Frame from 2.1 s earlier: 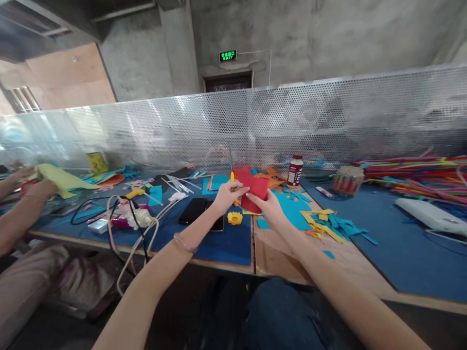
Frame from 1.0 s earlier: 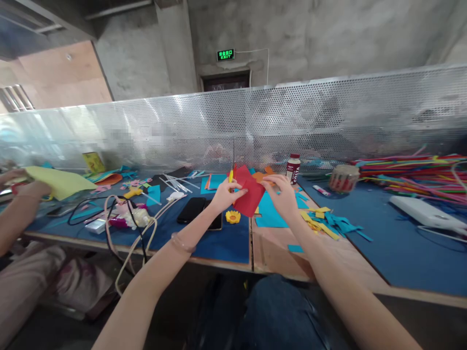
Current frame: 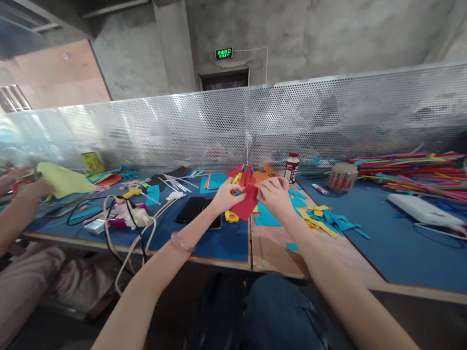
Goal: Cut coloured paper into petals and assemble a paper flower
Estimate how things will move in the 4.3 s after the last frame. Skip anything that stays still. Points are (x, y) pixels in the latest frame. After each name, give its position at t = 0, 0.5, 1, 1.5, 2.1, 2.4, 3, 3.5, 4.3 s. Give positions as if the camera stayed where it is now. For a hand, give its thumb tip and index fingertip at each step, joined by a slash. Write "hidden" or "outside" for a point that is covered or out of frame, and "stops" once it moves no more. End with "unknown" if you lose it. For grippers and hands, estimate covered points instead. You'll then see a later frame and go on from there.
scissors with yellow and red handles: (242, 170) (246, 170) (251, 172) (251, 173) (253, 175) (252, 174) (253, 175) stops

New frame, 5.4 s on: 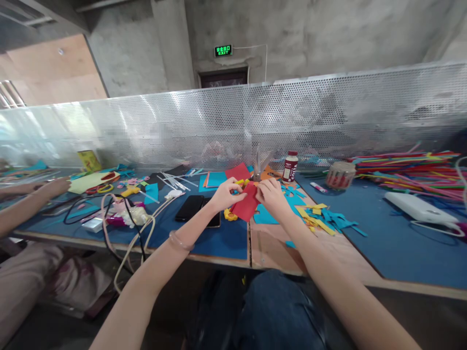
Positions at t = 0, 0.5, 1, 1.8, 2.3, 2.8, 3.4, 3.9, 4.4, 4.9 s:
small red paper sheet: (245, 201) (246, 201) (245, 201) (245, 201) (247, 195) (239, 183) (244, 185) (243, 185) (242, 186) (240, 191)
scissors with yellow and red handles: (255, 177) (254, 177) (254, 178) (255, 178) (252, 170) (235, 157) (240, 160) (238, 160) (237, 160) (241, 163)
left hand: (247, 195)/(242, 196) (246, 194)/(240, 196) (246, 194)/(241, 196) (245, 194)/(241, 196) (243, 188)/(239, 191) (233, 177)/(233, 180) (237, 180)/(237, 181) stops
right hand: (258, 188)/(256, 191) (262, 187)/(258, 186) (259, 190)/(257, 191) (262, 184)/(260, 189) (358, 166)/(319, 173) (243, 180)/(245, 174) (243, 184)/(244, 180) (243, 186)/(243, 181) (242, 187)/(243, 183) (236, 194)/(236, 189)

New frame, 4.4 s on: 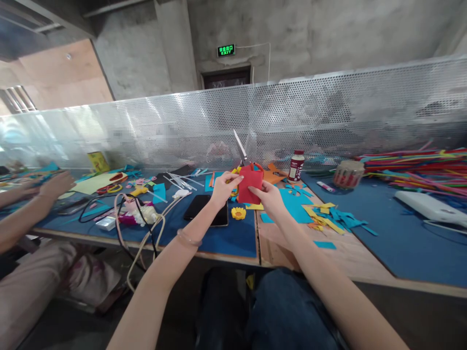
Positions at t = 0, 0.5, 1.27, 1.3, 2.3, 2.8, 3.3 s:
scissors with yellow and red handles: (245, 159) (249, 163) (242, 161) (243, 161) (251, 165) (253, 168) (245, 163)
right hand: (250, 186)/(250, 182) (245, 194)/(244, 188) (248, 191)/(245, 188) (248, 193)/(245, 189) (257, 182)/(250, 184) (262, 180)/(256, 182) (247, 192)/(244, 190)

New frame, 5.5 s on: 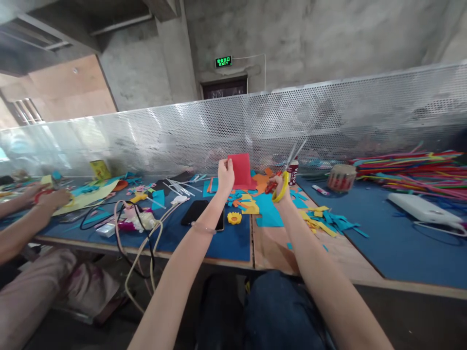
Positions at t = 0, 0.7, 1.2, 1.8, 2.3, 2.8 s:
small red paper sheet: (240, 169) (218, 165) (212, 163) (231, 169) (246, 172) (252, 178)
scissors with yellow and red handles: (285, 173) (249, 185) (252, 183) (257, 179) (255, 181) (274, 181)
left hand: (230, 159)/(231, 162) (213, 165)/(203, 161) (212, 163)/(206, 158) (233, 169)/(223, 166) (244, 170)/(248, 180) (239, 170)/(236, 178)
right hand: (271, 179)/(273, 176) (246, 193)/(248, 190) (250, 193)/(259, 183) (250, 186)/(261, 178) (245, 184)/(252, 179) (263, 186)/(266, 183)

